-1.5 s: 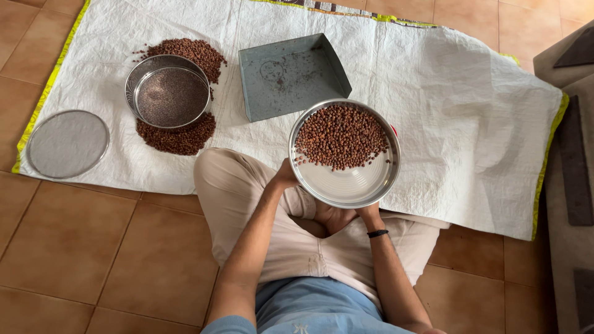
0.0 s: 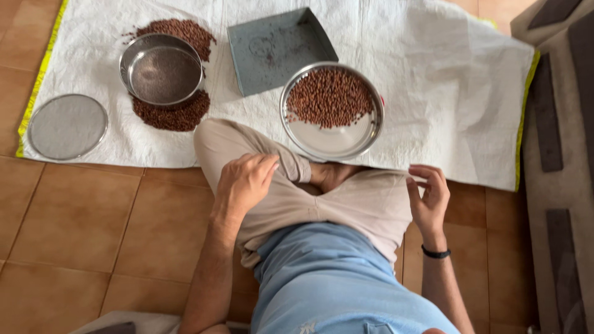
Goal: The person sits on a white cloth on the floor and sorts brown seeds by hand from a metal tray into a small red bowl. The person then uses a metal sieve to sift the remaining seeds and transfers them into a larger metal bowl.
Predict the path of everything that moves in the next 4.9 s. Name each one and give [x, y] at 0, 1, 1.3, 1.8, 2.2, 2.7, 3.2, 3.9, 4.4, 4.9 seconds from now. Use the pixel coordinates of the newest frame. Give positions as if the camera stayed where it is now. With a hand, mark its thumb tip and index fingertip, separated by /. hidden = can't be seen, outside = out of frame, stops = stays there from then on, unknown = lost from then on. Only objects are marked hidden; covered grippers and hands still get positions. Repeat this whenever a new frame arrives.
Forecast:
left hand: [275, 165]/[274, 157] [291, 127]/[282, 110] [290, 121]/[283, 108] [296, 120]/[296, 116] [306, 129]/[306, 128] [297, 122]/[300, 115] [315, 129]/[313, 123] [316, 132]/[318, 127] [321, 134]/[326, 129] [321, 139]/[326, 139]
right hand: [408, 178]/[410, 170] [376, 142]/[379, 128] [381, 144]/[386, 133] [344, 138]/[340, 119] [373, 131]/[369, 119] [368, 130]/[367, 113] [373, 125]/[368, 109] [362, 123]/[359, 120] [351, 132]/[347, 127] [343, 137]/[340, 133]

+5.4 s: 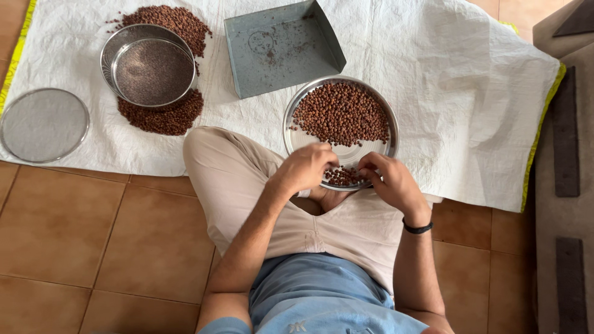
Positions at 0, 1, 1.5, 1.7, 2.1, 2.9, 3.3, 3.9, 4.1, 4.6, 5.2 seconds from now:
left hand: [327, 168]/[334, 168] [333, 160]/[339, 161] [314, 136]/[317, 142] [332, 152]/[333, 153] [321, 144]/[318, 144] [317, 133]/[315, 132] [319, 140]/[323, 143] [321, 144]/[326, 145] [321, 142]/[326, 144] [332, 136]/[328, 140] [327, 140]/[331, 144]
right hand: [366, 170]/[364, 166] [371, 155]/[368, 147] [349, 164]/[345, 160] [350, 166]/[346, 162] [347, 170]/[338, 170] [349, 151]/[345, 136] [362, 150]/[360, 145] [347, 152]/[347, 149] [380, 139]/[379, 137] [361, 150]/[357, 148] [398, 139]/[392, 139]

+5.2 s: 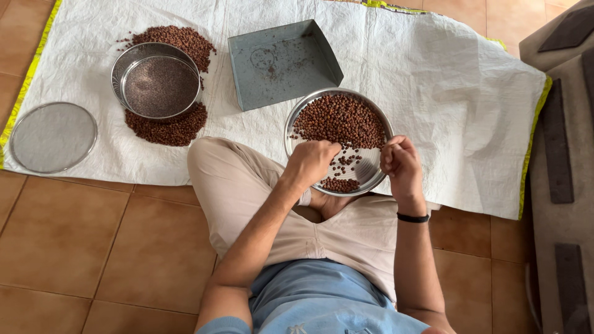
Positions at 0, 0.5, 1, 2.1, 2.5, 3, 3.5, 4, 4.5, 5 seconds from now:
left hand: [326, 150]/[330, 153] [326, 149]/[327, 153] [332, 149]/[333, 147] [350, 154]/[351, 154] [356, 186]/[364, 202] [314, 152]/[315, 143] [326, 163]/[332, 165] [251, 138]/[259, 141] [261, 137]/[272, 142] [310, 146]/[308, 146]
right hand: [394, 147]/[388, 147] [367, 156]/[362, 152] [364, 160]/[360, 156] [396, 153]/[393, 150] [354, 194]/[349, 185] [367, 161]/[362, 147] [350, 169]/[339, 149] [340, 163]/[326, 146] [326, 169]/[309, 148] [354, 150]/[344, 136]

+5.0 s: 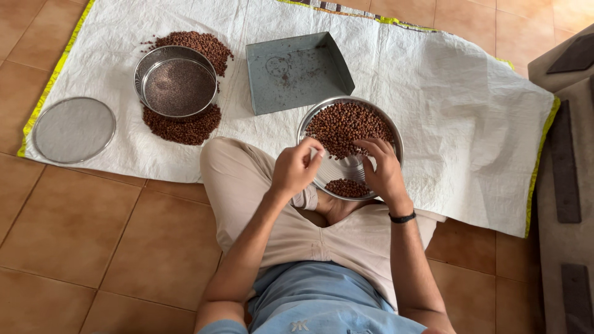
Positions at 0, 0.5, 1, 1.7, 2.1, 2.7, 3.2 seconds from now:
left hand: [321, 151]/[320, 151] [320, 150]/[322, 157] [323, 152]/[324, 149] [338, 146]/[335, 150] [334, 153]/[336, 152] [330, 155]/[334, 155] [333, 149]/[334, 145]
right hand: [364, 157]/[355, 143] [370, 159]/[363, 147] [361, 157]/[360, 154] [353, 167]/[357, 161] [362, 162]/[358, 161] [362, 159]/[357, 155] [369, 154]/[366, 149]

